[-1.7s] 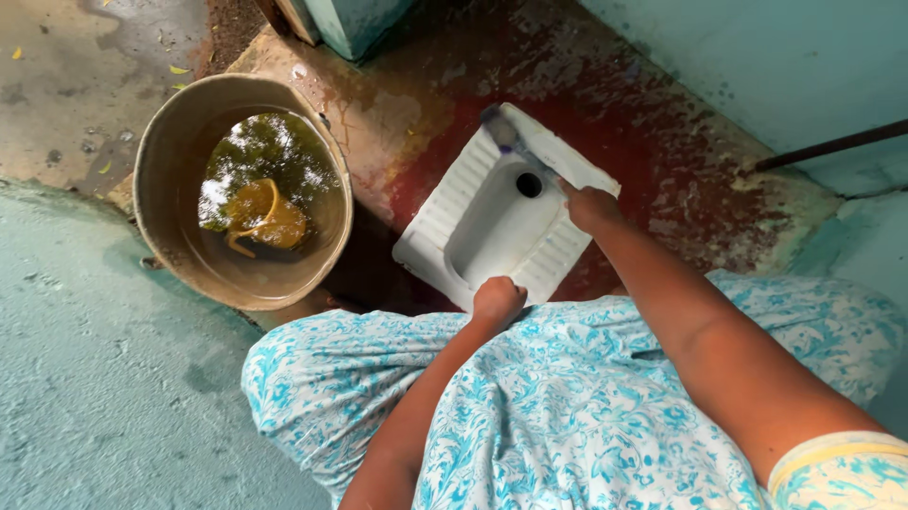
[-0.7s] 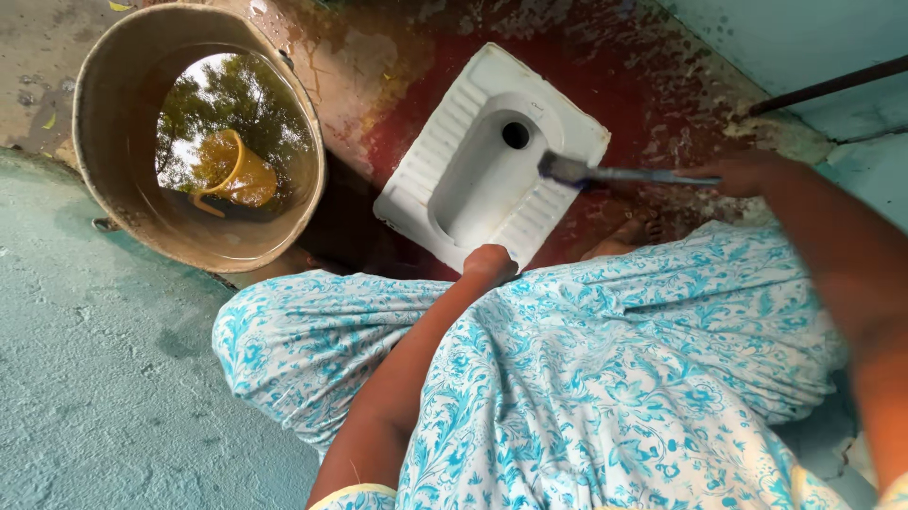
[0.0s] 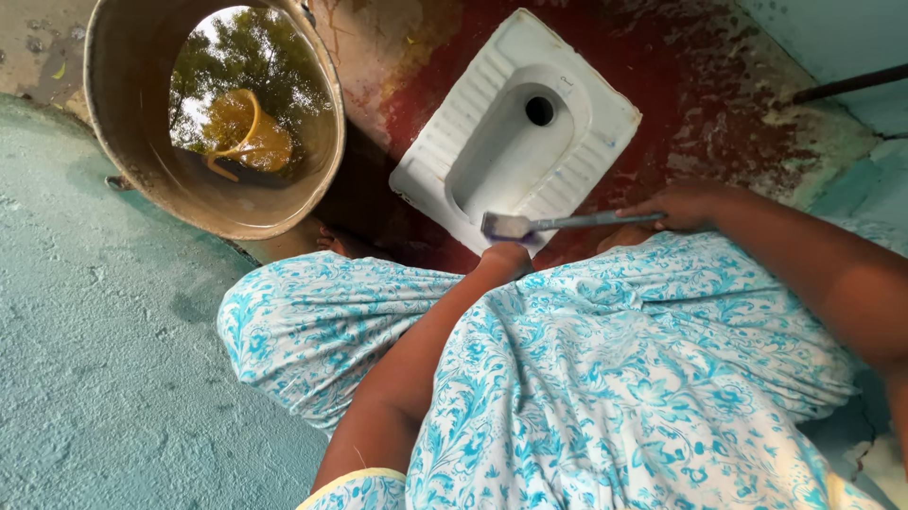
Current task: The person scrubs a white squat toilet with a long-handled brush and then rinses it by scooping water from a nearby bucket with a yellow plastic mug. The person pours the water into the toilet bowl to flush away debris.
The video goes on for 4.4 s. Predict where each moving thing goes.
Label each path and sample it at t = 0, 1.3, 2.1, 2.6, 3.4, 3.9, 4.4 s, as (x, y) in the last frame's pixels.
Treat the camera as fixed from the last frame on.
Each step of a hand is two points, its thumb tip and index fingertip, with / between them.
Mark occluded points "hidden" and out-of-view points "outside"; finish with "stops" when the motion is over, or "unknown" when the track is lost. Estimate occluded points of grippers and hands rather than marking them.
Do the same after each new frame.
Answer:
long-handled toilet brush with purple bristles: (570, 222) (523, 154) (520, 160) (523, 155) (520, 164) (550, 143) (532, 162)
left hand: (528, 277)/(521, 271) (532, 223)/(522, 231) (451, 82)/(453, 106) (392, 19)/(388, 53) (403, 4)/(400, 38) (399, 21)/(392, 53) (415, 17)/(409, 48)
right hand: (643, 232)/(609, 216) (564, 205)/(550, 176) (566, 214)/(553, 185) (568, 209)/(556, 184) (546, 224)/(544, 191) (564, 209)/(564, 175) (561, 228)/(561, 194)

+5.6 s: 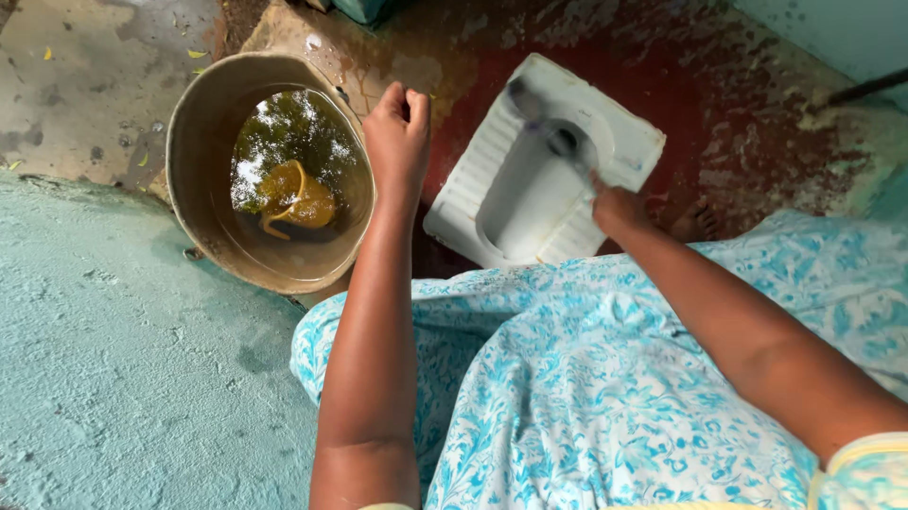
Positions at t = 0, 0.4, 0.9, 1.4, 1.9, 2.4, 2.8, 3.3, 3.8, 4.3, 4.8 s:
long-handled toilet brush with purple bristles: (559, 142) (555, 177) (555, 136) (673, 157) (710, 154) (685, 154) (690, 178) (651, 188) (661, 168) (680, 191) (656, 203)
left hand: (412, 92)/(410, 116) (419, 89)/(417, 113) (422, 91)/(418, 116) (416, 83)/(412, 109) (426, 82)/(422, 108) (428, 85)/(422, 110) (424, 93)/(420, 117) (469, 135)/(461, 144) (556, 282)/(524, 290) (555, 306)/(533, 313) (545, 314)/(537, 315)
right hand: (593, 203)/(592, 176) (581, 234)/(583, 201) (580, 198)/(580, 169) (762, 184)/(735, 158) (787, 190)/(764, 161) (777, 184)/(753, 156) (790, 179)/(754, 158) (757, 177)/(732, 164) (753, 169)/(718, 153) (763, 165)/(722, 161) (725, 180)/(690, 173)

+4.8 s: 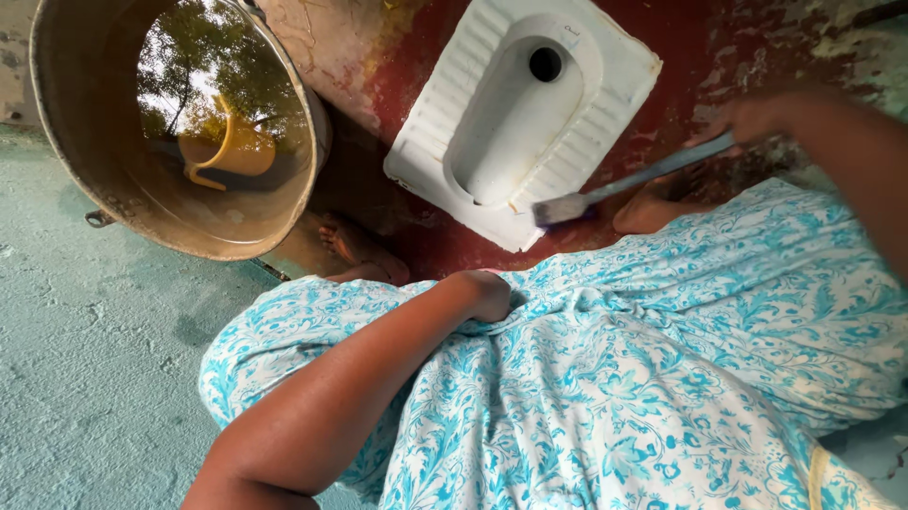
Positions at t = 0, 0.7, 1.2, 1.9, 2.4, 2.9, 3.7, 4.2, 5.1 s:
long-handled toilet brush with purple bristles: (634, 180) (588, 195) (554, 204) (554, 167) (531, 124) (501, 180) (580, 87) (574, 131) (583, 103)
left hand: (504, 310)/(497, 307) (509, 304)/(498, 303) (502, 301)/(491, 300) (484, 201)/(468, 202) (492, 154)/(477, 157) (497, 156)/(483, 158) (505, 168)/(492, 175) (504, 173)/(490, 179) (496, 189)/(481, 195)
right hand: (711, 160)/(675, 147) (679, 184)/(637, 169) (647, 189)/(609, 179) (575, 207)/(573, 191) (517, 140)/(517, 145) (488, 224)/(491, 221) (594, 76)/(586, 80) (593, 182)/(595, 152) (605, 146)/(602, 123)

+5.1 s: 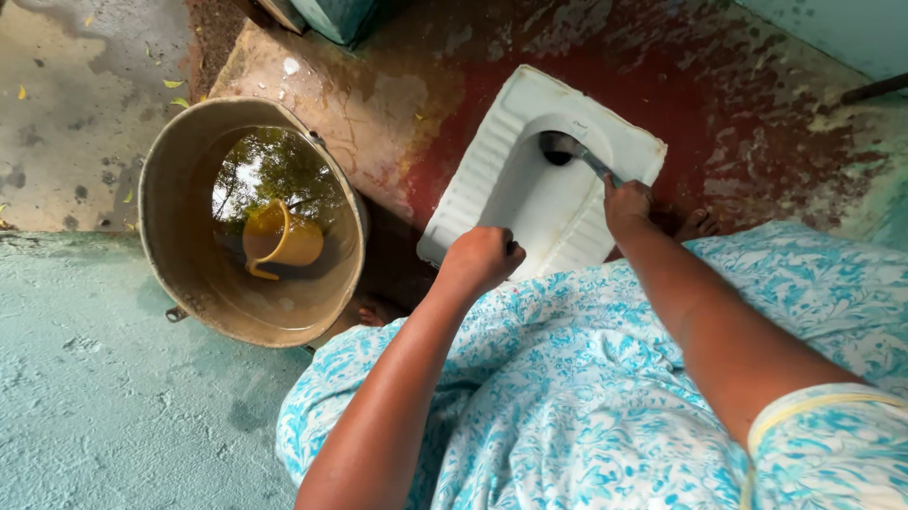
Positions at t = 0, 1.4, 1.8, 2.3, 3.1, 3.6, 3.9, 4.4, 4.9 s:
long-handled toilet brush with purple bristles: (590, 162) (568, 228) (628, 156) (621, 134) (610, 135) (620, 159) (627, 155) (601, 129) (629, 153)
left hand: (516, 249)/(503, 255) (513, 264)/(501, 264) (518, 278)/(503, 279) (518, 284)/(502, 282) (493, 266)/(500, 288) (496, 253)/(504, 274) stops
right hand: (617, 198)/(611, 178) (626, 229)/(614, 222) (695, 164)/(682, 155) (668, 143)/(672, 141) (666, 146)/(665, 144) (667, 151)/(667, 144) (659, 151)/(677, 142) (648, 143)/(654, 138) (666, 146)/(671, 143)

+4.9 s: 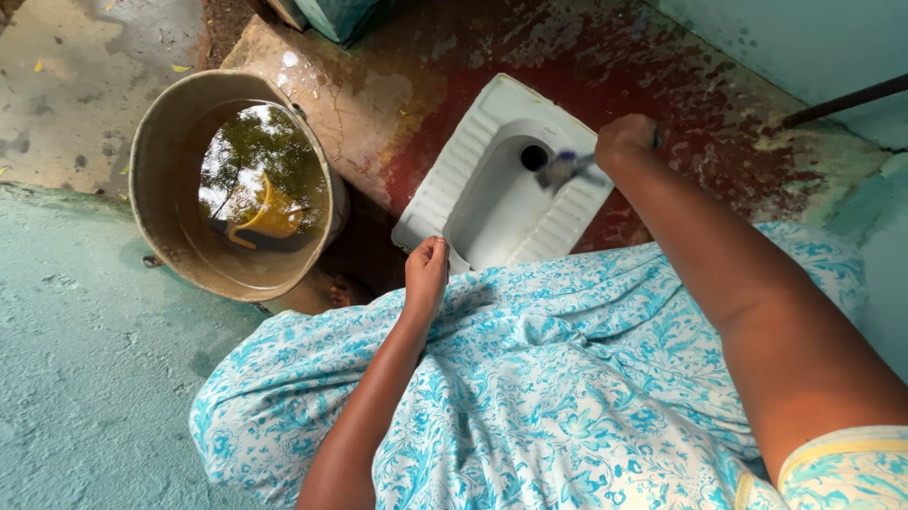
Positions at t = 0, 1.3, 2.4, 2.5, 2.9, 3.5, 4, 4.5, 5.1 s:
long-handled toilet brush with purple bristles: (585, 162) (578, 156) (574, 151) (566, 137) (567, 134) (576, 162) (572, 176) (526, 232) (495, 256)
left hand: (442, 240)/(449, 261) (444, 243)/(451, 265) (445, 244)/(449, 265) (445, 243)/(449, 266) (446, 242)/(452, 262) (448, 242)/(452, 265) (459, 261)/(460, 270) (489, 318)/(478, 323) (493, 317)/(479, 327)
right hand: (619, 158)/(624, 156) (614, 154)/(619, 155) (620, 150)/(628, 146) (616, 148)/(623, 142) (612, 145)/(620, 144) (612, 163)/(616, 153) (605, 169)/(613, 163) (563, 218)/(568, 214) (502, 257)/(519, 268)

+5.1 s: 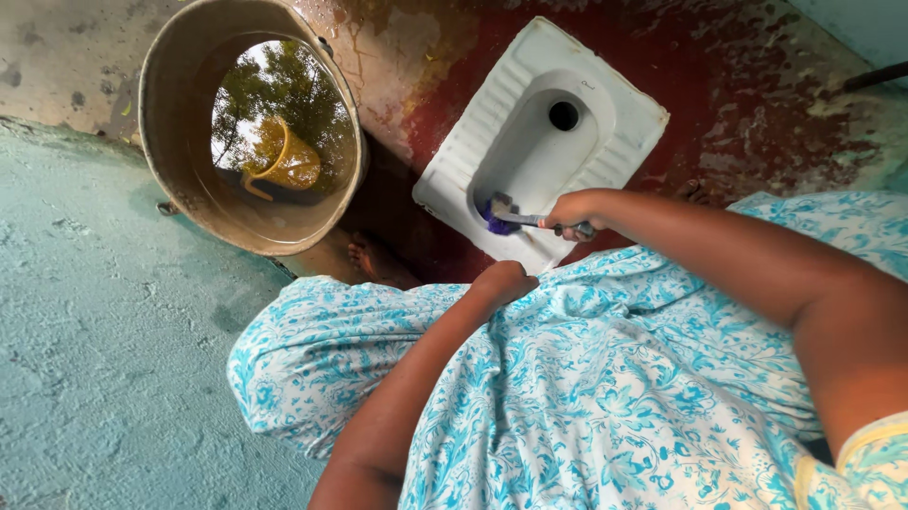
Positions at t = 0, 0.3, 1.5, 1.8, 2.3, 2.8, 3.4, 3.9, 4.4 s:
long-handled toilet brush with purple bristles: (533, 220) (546, 165) (539, 164) (561, 130) (516, 174) (519, 172) (570, 185) (517, 205) (513, 180)
left hand: (533, 282)/(516, 292) (533, 279)/(518, 289) (528, 268)/(515, 276) (532, 275)/(519, 281) (532, 278)/(520, 283) (540, 290)/(525, 296) (565, 308)/(546, 311) (553, 291)/(541, 291) (556, 286)/(545, 290)
right hand: (541, 221)/(558, 232) (553, 166)/(555, 182) (538, 188)/(542, 188) (547, 147)/(546, 156) (494, 200)/(493, 205) (503, 212)/(511, 211) (613, 204)/(617, 202) (536, 240)/(541, 236) (494, 211)/(498, 216)

